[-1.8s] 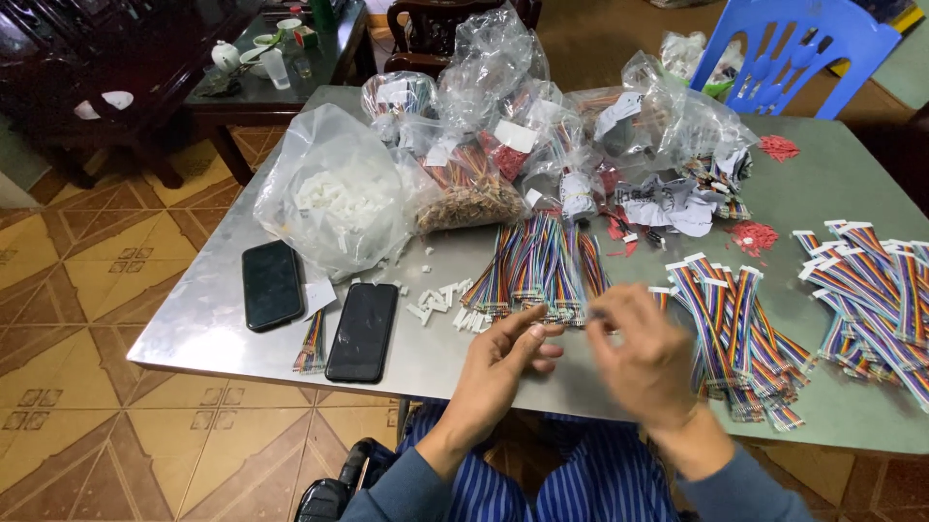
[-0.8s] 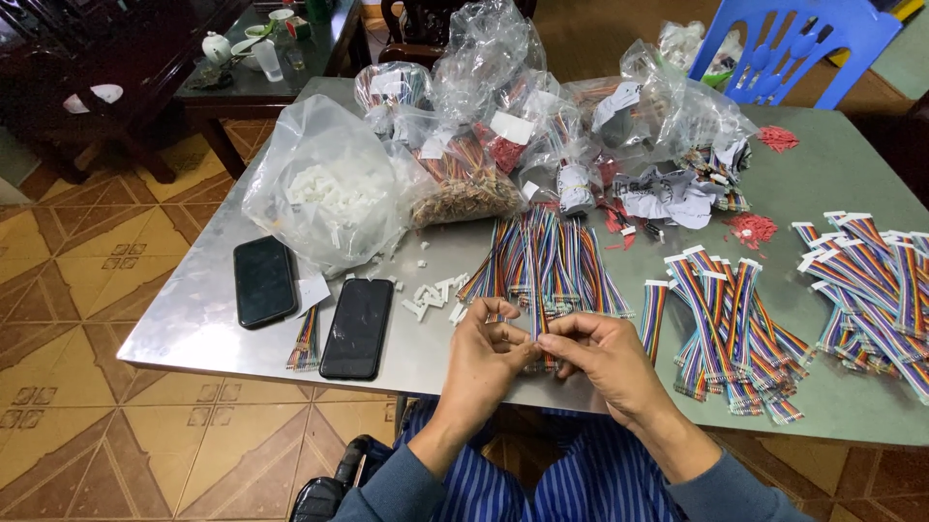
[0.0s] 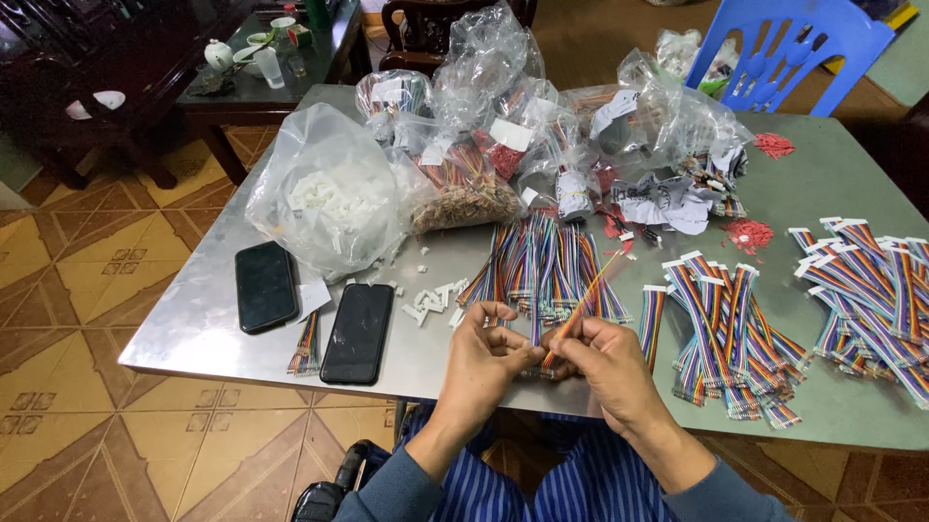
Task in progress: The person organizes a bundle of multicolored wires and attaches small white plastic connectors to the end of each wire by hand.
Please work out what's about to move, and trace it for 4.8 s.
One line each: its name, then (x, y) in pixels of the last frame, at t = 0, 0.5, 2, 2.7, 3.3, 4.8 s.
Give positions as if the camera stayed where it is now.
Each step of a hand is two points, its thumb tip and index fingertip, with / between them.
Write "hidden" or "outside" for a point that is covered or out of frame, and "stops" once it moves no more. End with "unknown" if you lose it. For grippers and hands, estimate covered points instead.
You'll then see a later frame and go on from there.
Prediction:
rainbow ribbon cable: (553, 322) (553, 330) (589, 414) (607, 419) (596, 382) (600, 378)
left hand: (545, 350)/(513, 319) (546, 351)/(521, 320) (545, 344)/(535, 347) (555, 347)/(545, 349) (490, 316)/(485, 314) (502, 327)/(508, 323)
right hand: (553, 341)/(545, 343) (535, 350)/(531, 342) (541, 362)/(555, 368) (544, 373)/(551, 373) (552, 339)/(558, 348) (551, 343)/(557, 352)

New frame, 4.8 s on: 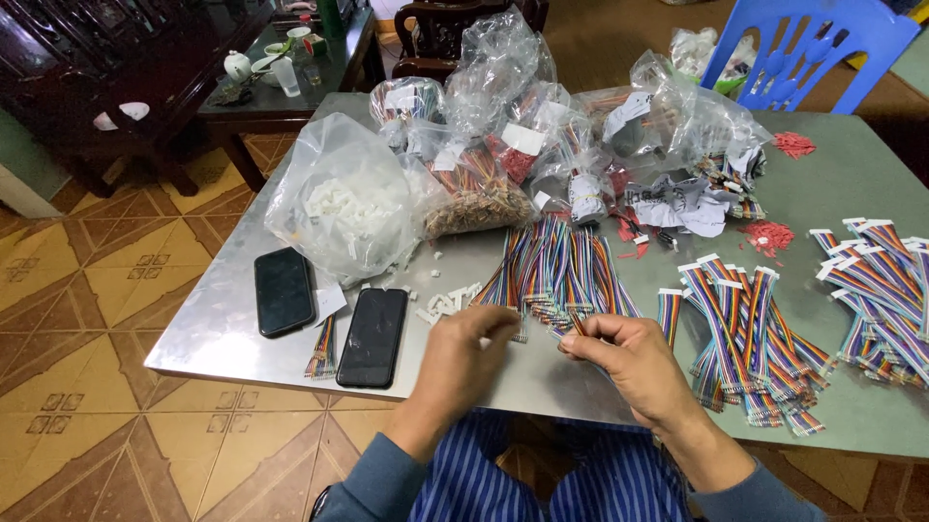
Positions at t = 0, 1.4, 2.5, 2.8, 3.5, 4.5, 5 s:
rainbow ribbon cable: (613, 380) (606, 363) (605, 362) (598, 364) (582, 349) (584, 337) (602, 365)
small white plastic connector: hidden (524, 327) (514, 341) stops
left hand: (514, 328)/(519, 324) (522, 332)/(531, 313) (518, 328)/(533, 356) (601, 386)/(602, 381) (568, 367)/(568, 368) (568, 363)/(563, 376) (587, 394)/(582, 404)
right hand: (563, 344)/(569, 353) (569, 328)/(569, 333) (602, 306)/(593, 298) (598, 311)/(589, 302) (570, 320)/(568, 328) (562, 342)/(563, 342) (602, 311)/(604, 312)

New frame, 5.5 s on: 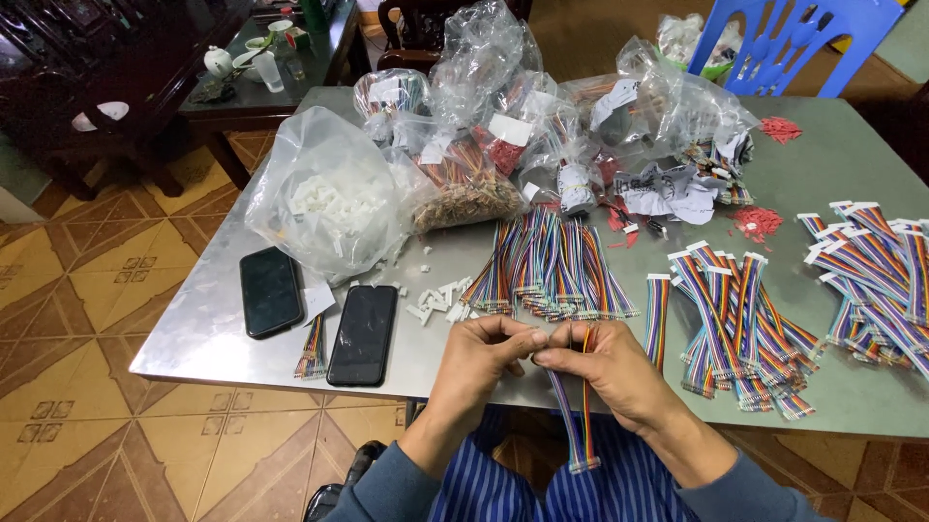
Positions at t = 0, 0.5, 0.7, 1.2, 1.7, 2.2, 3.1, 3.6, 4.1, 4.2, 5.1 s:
rainbow ribbon cable: (573, 406) (568, 345) (568, 341) (592, 358) (583, 338) (572, 335) (574, 337) (589, 365) (590, 371) (578, 346) (571, 344)
small white plastic connector: hidden hidden hidden hidden (519, 313) (532, 320) (532, 323) stops
left hand: (543, 335)/(538, 341) (539, 329)/(525, 343) (537, 325)/(520, 344) (491, 327)/(498, 319) (520, 320)/(520, 312) (529, 320)/(533, 306) (529, 322)/(534, 309) (531, 337)/(536, 316) stops
right hand: (535, 356)/(558, 363) (543, 347)/(564, 360) (541, 340)/(538, 345) (560, 337)/(563, 342) (558, 338)/(561, 345) (546, 338)/(542, 342) (546, 337)/(548, 348) (556, 342)/(564, 358) (548, 347)/(553, 354) (543, 348)/(549, 350) (547, 344)/(539, 349)

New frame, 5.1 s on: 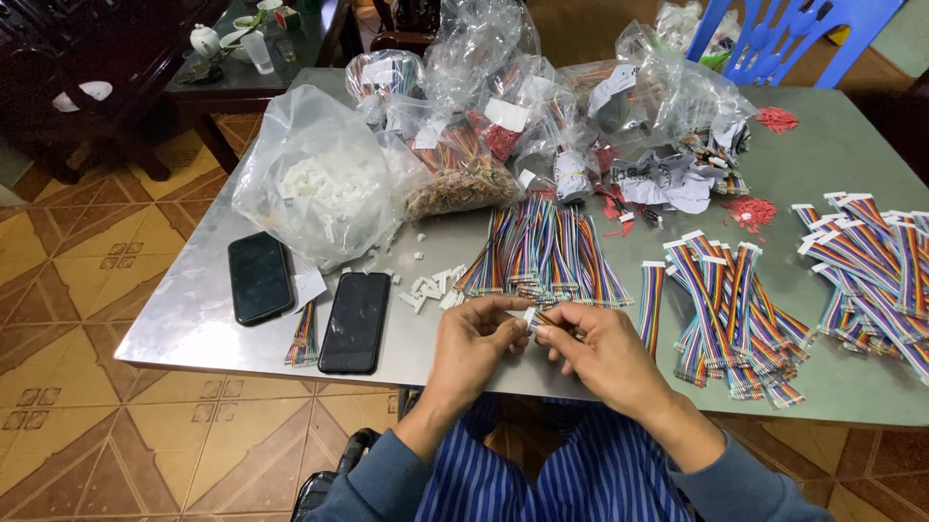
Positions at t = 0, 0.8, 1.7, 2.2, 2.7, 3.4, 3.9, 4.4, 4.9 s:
rainbow ribbon cable: (566, 331) (568, 333) (582, 372) (554, 295) (544, 279) (575, 312) (572, 389) (577, 388) (573, 371)
small white plastic connector: (530, 315) (539, 307) (545, 295) (549, 224) (549, 204) (596, 240) hidden hidden hidden
left hand: (524, 324)/(530, 304) (535, 310)/(541, 325) (512, 299)/(533, 309) (561, 351)/(553, 368) (554, 337)/(532, 352) (567, 380)/(548, 384) (558, 328)/(527, 283) (545, 314)/(537, 321) (540, 304)/(535, 314)
right hand: (542, 331)/(534, 335) (542, 323)/(540, 336) (546, 310)/(541, 318) (595, 279)/(567, 292) (541, 331)/(544, 329) (591, 285)/(594, 282) (545, 324)/(546, 328) (538, 342)/(539, 344) (537, 319)/(535, 318)

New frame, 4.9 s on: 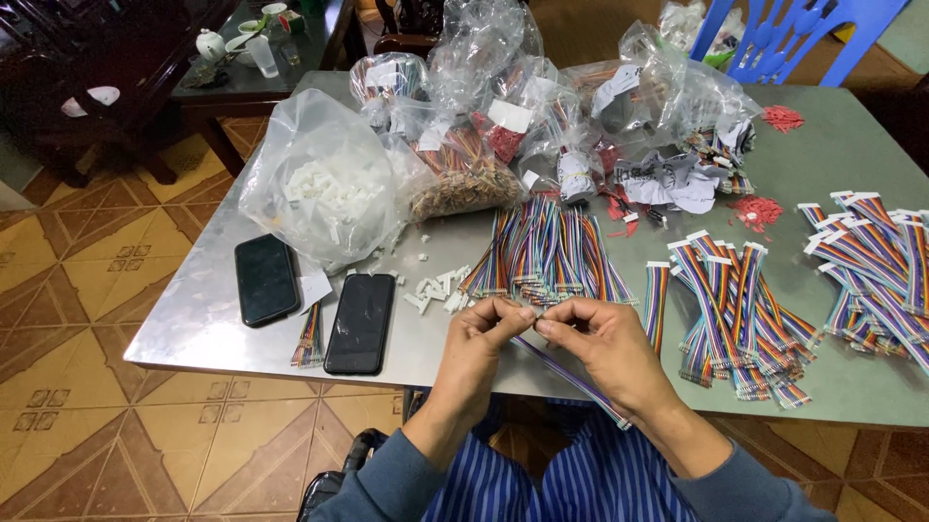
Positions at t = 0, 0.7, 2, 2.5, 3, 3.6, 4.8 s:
rainbow ribbon cable: (572, 377) (586, 367) (585, 374) (588, 377) (595, 383) (594, 377) (552, 340)
left hand: (539, 310)/(533, 319) (534, 318)/(536, 310) (525, 310)/(529, 297) (527, 311)/(532, 299) (535, 317)/(535, 300) (534, 317)/(533, 299) (528, 306)/(534, 308)
right hand: (536, 325)/(533, 324) (557, 317)/(554, 317) (546, 319)/(544, 323) (548, 317)/(547, 322) (554, 320)/(553, 325) (553, 315)/(540, 325) (544, 319)/(536, 328)

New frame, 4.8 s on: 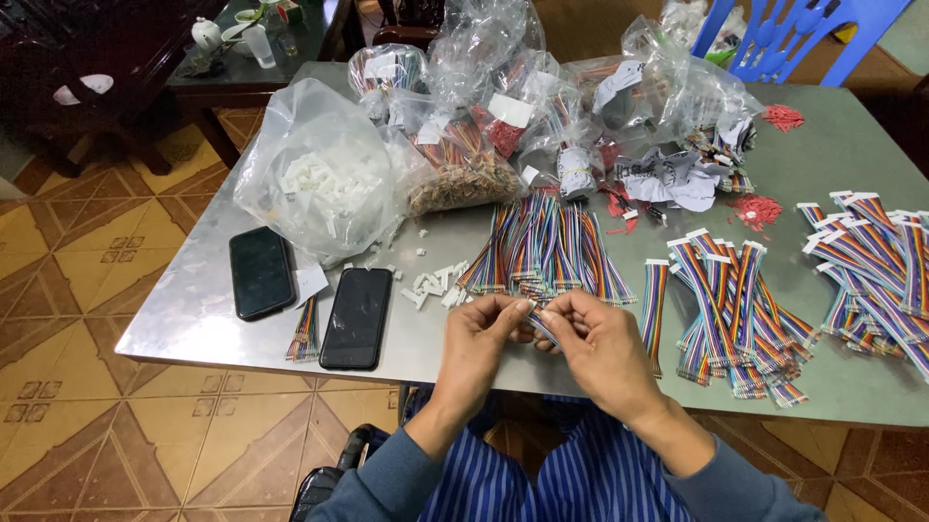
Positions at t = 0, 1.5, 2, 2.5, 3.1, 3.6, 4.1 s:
rainbow ribbon cable: (552, 335) (575, 373) (569, 382) (682, 320) (692, 318) (703, 316) (703, 316)
small white plastic connector: (528, 310) (526, 305) (528, 304) (647, 259) (668, 253) stops
rainbow ribbon cable: hidden hidden hidden hidden hidden (589, 259) (551, 275)
left hand: (527, 301)/(533, 303) (521, 296)/(526, 317) (525, 296)/(532, 315) (500, 294)/(509, 310) (517, 299)/(515, 311) (534, 312)/(541, 295) (540, 323)/(534, 305)
right hand: (543, 314)/(535, 323) (541, 329)/(534, 330) (536, 329)/(533, 341) (665, 260)/(672, 263) (625, 293)/(628, 281) (593, 289)/(604, 287) (548, 328)/(535, 317)

